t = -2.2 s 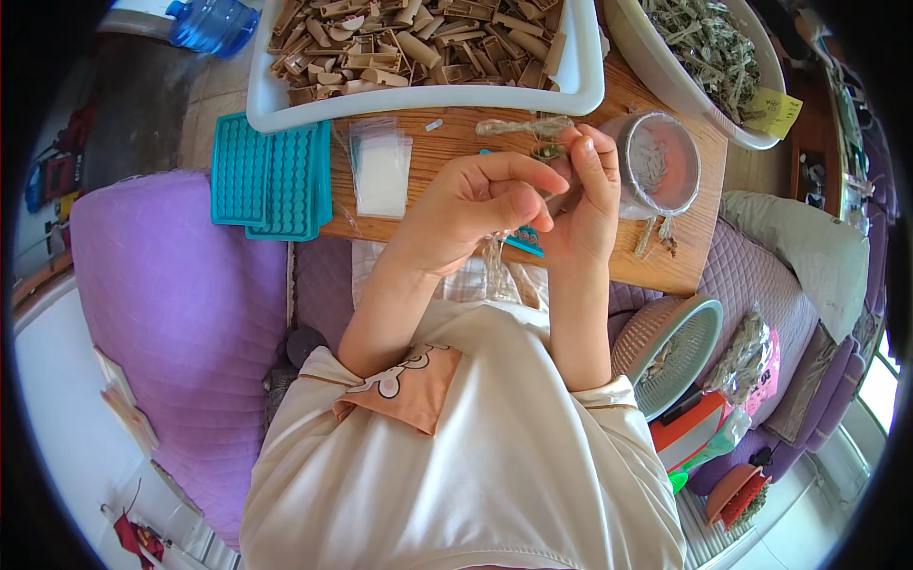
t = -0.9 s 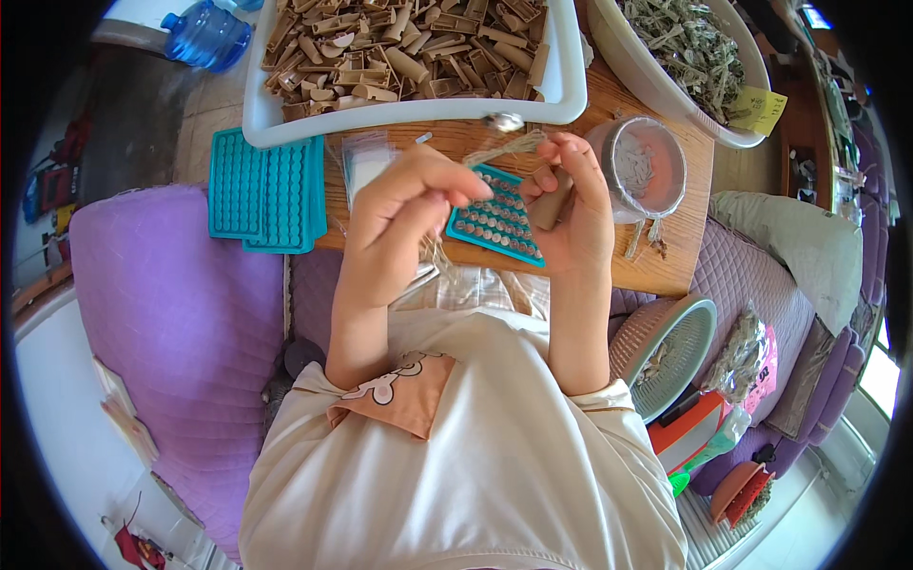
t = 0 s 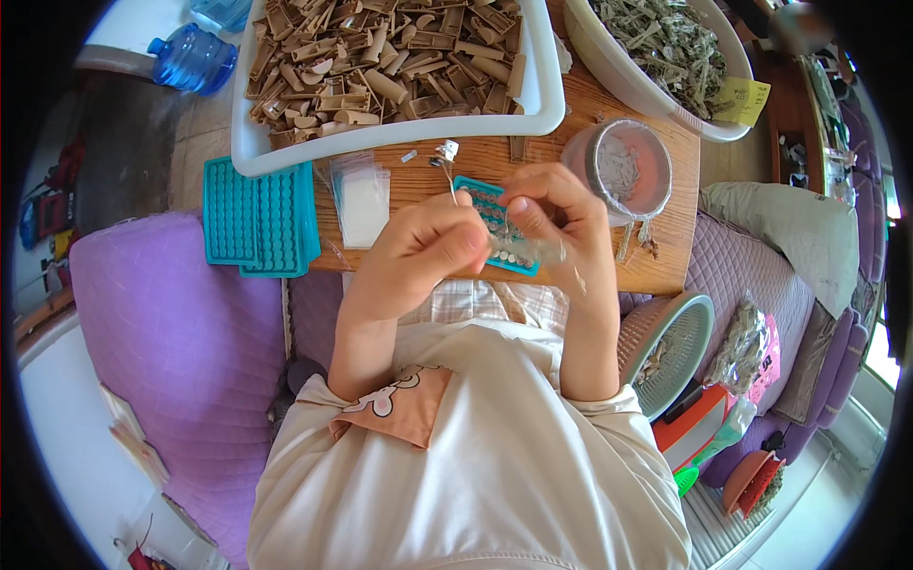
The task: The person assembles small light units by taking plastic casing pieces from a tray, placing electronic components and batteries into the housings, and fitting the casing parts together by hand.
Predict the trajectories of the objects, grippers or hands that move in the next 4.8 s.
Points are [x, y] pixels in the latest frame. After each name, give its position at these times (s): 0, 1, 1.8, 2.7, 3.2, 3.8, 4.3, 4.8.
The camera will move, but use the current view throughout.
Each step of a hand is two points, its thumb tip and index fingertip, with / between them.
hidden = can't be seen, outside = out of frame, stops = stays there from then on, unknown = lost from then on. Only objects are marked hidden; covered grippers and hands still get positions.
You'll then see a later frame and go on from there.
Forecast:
LED wire bundle with circuit board: [516, 249] [532, 239] [448, 231] [406, 190] [407, 194] [408, 163] [412, 173] [424, 176]
brown plastic casing base: hidden hidden hidden hidden hidden [434, 41] [429, 153] [429, 175]
left hand: [480, 237]/[471, 261] [517, 234]/[511, 235] [463, 259]/[432, 204] [411, 198]/[407, 173] [424, 206]/[403, 176] [388, 186]/[371, 152] [403, 177]/[389, 157] [429, 180]/[439, 148]
right hand: [510, 205]/[509, 198] [534, 282]/[532, 275] [572, 264]/[574, 219] [442, 51]/[440, 40] [446, 44]/[441, 27] [456, 52]/[459, 36] [440, 176]/[435, 148] [434, 201]/[431, 176]

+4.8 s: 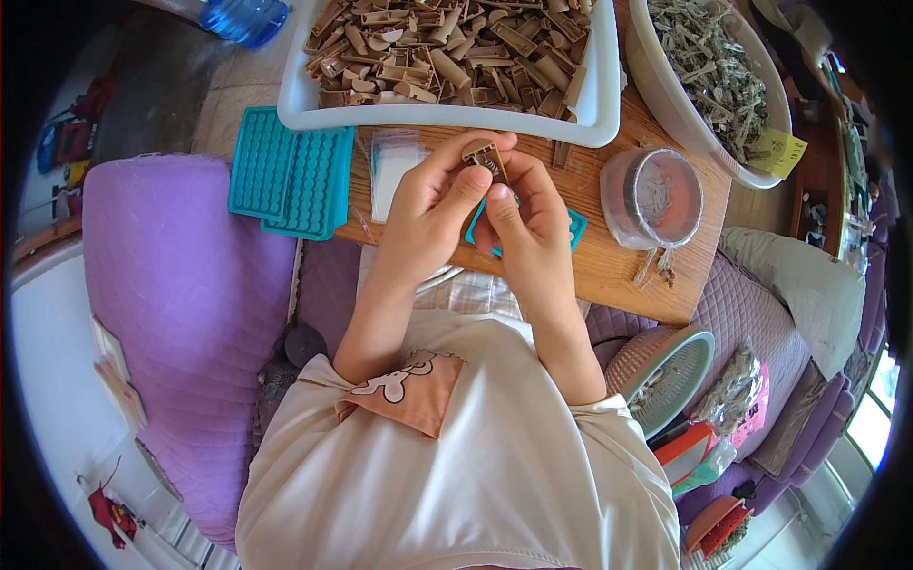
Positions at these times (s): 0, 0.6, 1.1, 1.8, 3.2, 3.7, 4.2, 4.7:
LED wire bundle with circuit board: [481, 162] [468, 158] [477, 168] [549, 217] [510, 221] [531, 245] [525, 245] [501, 221]
brown plastic casing base: [485, 162] [475, 167] [484, 174] [553, 214] [508, 231] [529, 246] [525, 247] [497, 237]
silver button battery: hidden hidden hidden hidden hidden [562, 256] [536, 249] [503, 227]
left hand: [487, 167]/[499, 138] [470, 164]/[481, 138] [464, 169]/[491, 146] [551, 224]/[558, 197] [518, 226]/[531, 212] [535, 257]/[547, 239] [528, 254]/[541, 239] [502, 225]/[517, 215]
right hand: [485, 188]/[486, 164] [520, 194]/[525, 214] [518, 197]/[533, 165] [535, 222]/[553, 199] [577, 250]/[587, 234] [568, 259]/[580, 254] [555, 259]/[563, 245] [575, 224]/[577, 210]

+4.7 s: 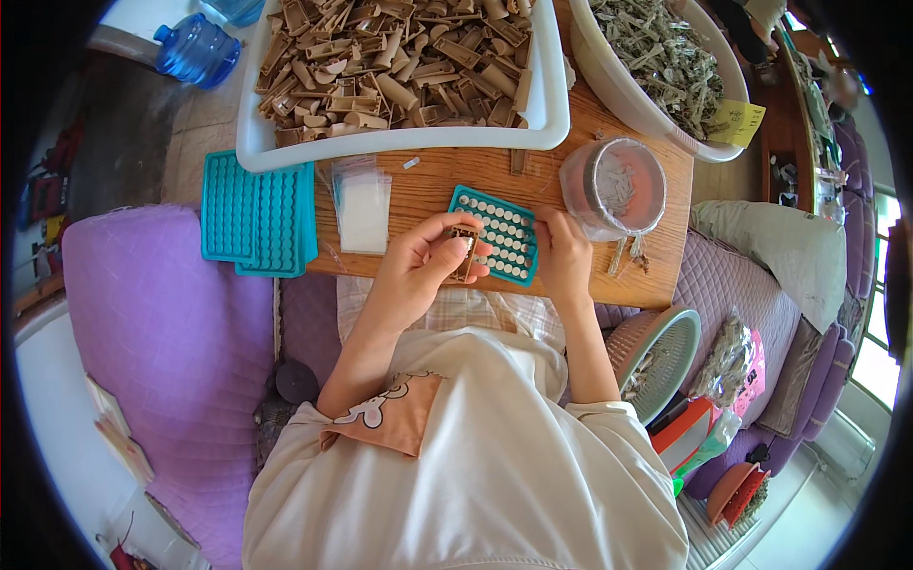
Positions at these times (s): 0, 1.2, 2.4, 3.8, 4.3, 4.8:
LED wire bundle with circuit board: [462, 237] [421, 257] [442, 189] [444, 198] [473, 167] [464, 225]
brown plastic casing base: [461, 252] [477, 264] [448, 203] [497, 212] [500, 226] [414, 208]
brown plastic casing cover: hidden hidden [547, 140] [509, 222] [501, 240] [424, 210]
silver button battery: [465, 242] hidden [447, 195] hidden hidden hidden
left hand: [463, 240]/[478, 227] [480, 272]/[480, 251] [427, 194]/[443, 159] [520, 243]/[509, 187] [518, 253]/[512, 213] [405, 201]/[443, 178]
right hand: [539, 226]/[539, 212] [491, 269]/[492, 249] [556, 156]/[563, 143] [500, 241]/[521, 214] [475, 256]/[479, 240] [624, 184]/[624, 171]

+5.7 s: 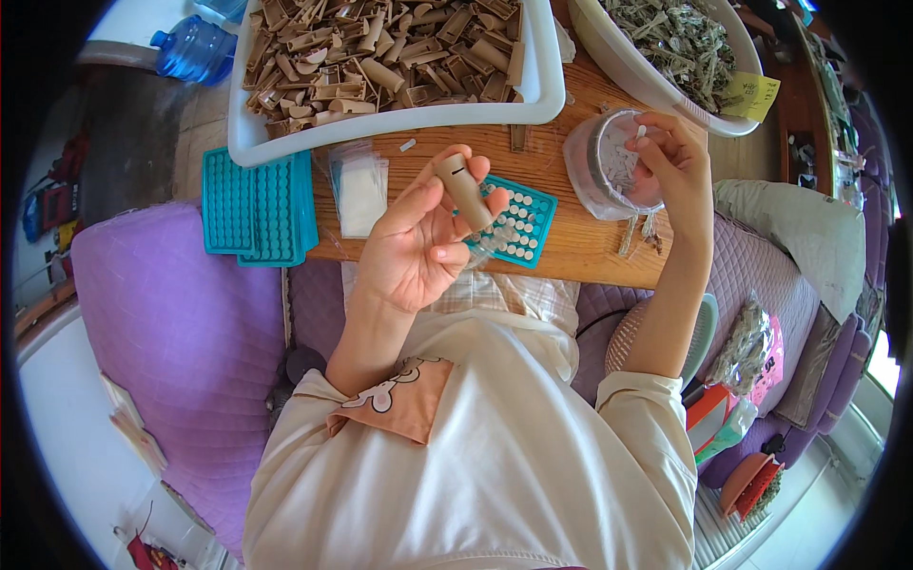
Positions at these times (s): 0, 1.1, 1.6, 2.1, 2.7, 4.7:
LED wire bundle with circuit board: [489, 245] [490, 261] [508, 259] [529, 300] hidden hidden
brown plastic casing base: [459, 195] [481, 212] [506, 218] [547, 263] hidden hidden
brown plastic casing cover: [468, 192] [490, 211] [514, 219] [554, 266] hidden hidden
small white switch piece: [641, 134] [496, 184] [528, 194] [558, 240] hidden hidden
left hand: [426, 179]/[459, 149] [453, 189]/[496, 186] [489, 188]/[517, 186] [541, 236]/[559, 226] [332, 9]/[298, 11] [410, 80]/[432, 48]
right hand: [638, 141]/[632, 127] [508, 183]/[505, 174] [532, 189]/[532, 187] [582, 246]/[563, 235] [700, 307]/[699, 287] [614, 70]/[610, 67]

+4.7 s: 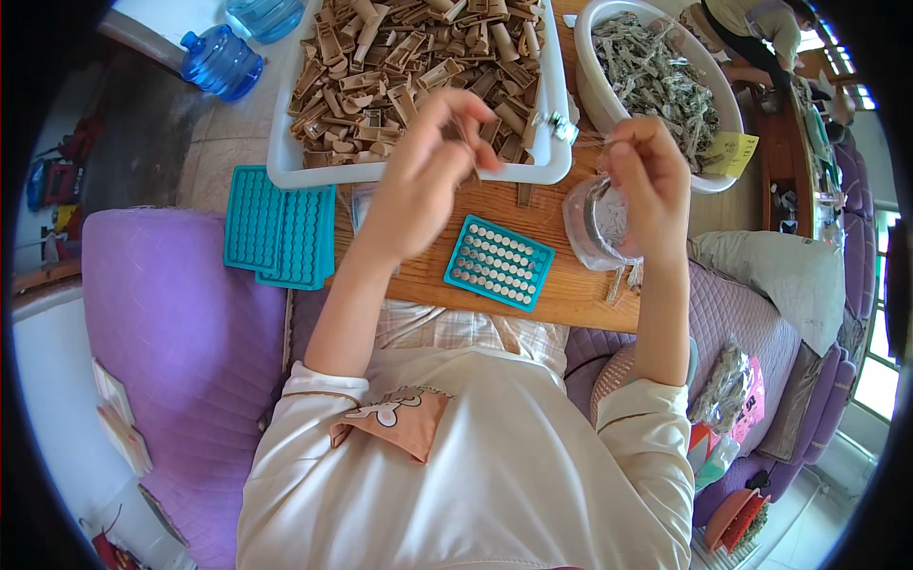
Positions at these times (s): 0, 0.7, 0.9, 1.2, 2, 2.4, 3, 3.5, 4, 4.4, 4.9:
LED wire bundle with circuit board: [565, 130] [489, 217] [494, 220] [513, 215] [503, 230] [508, 239] [483, 218] [467, 209] [497, 222] [478, 231] [488, 253]
brown plastic casing base: [459, 145] [441, 241] [443, 244] [440, 234] [486, 214] [488, 225] [488, 226] [470, 215] [497, 219] [479, 241] [488, 262]
left hand: [456, 137]/[477, 112] [492, 225]/[489, 196] [495, 231]/[491, 204] [476, 226]/[456, 176] [491, 238]/[493, 186] [501, 258]/[495, 200] [487, 230]/[492, 189] [453, 211]/[458, 176] [499, 231]/[499, 194] [479, 232]/[483, 201] [488, 263]/[494, 224]
right hand: [616, 143]/[613, 140] [506, 246]/[511, 213] [510, 240]/[515, 219] [525, 239]/[531, 224] [511, 251]/[520, 236] [514, 256]/[522, 244] [512, 245]/[518, 228] [500, 249]/[506, 207] [504, 230]/[508, 196] [541, 266]/[547, 237] [539, 263]/[552, 249]

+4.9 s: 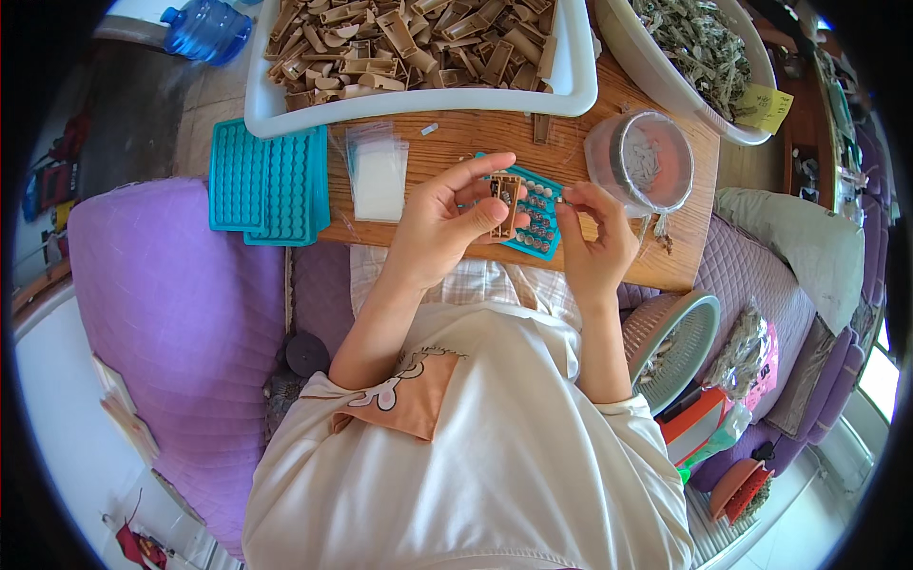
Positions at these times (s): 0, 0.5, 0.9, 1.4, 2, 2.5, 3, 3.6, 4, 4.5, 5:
LED wire bundle with circuit board: [504, 194] [512, 193] [495, 194] [507, 214] [528, 233] [510, 220] [527, 231] [524, 242] [523, 269] [450, 205] [435, 146]
brown plastic casing base: [504, 205] [512, 211] [494, 211] [504, 230] [524, 250] [509, 231] [528, 234] [524, 243] [523, 271] [450, 220] [443, 161]
silver button battery: [561, 199] [518, 196] [499, 198] [508, 219] [510, 223] [512, 227] hidden hidden hidden hidden [437, 149]
silver button battery: hidden hidden hidden hidden [534, 236] [510, 231] hidden hidden hidden hidden [440, 154]
silver button battery: hidden hidden hidden hidden hidden hidden [543, 237] [528, 240] [507, 219] [477, 189] [442, 158]
left hand: [505, 205]/[510, 162] [513, 199]/[524, 174] [498, 195]/[511, 177] [508, 222]/[522, 204] [528, 248]/[542, 225] [513, 228]/[526, 212] [528, 248]/[536, 220] [525, 258]/[530, 231] [522, 281]/[531, 268] [455, 211]/[468, 193] [422, 152]/[436, 123]
right hand: [561, 207]/[577, 192] [532, 222]/[538, 210] [556, 231]/[569, 210] [571, 230]/[574, 213] [546, 240]/[553, 233] [551, 251]/[561, 231] [544, 242]/[563, 232] [537, 252]/[545, 245] [528, 274]/[528, 231] [396, 68]/[397, 53] [514, 115]/[524, 90]

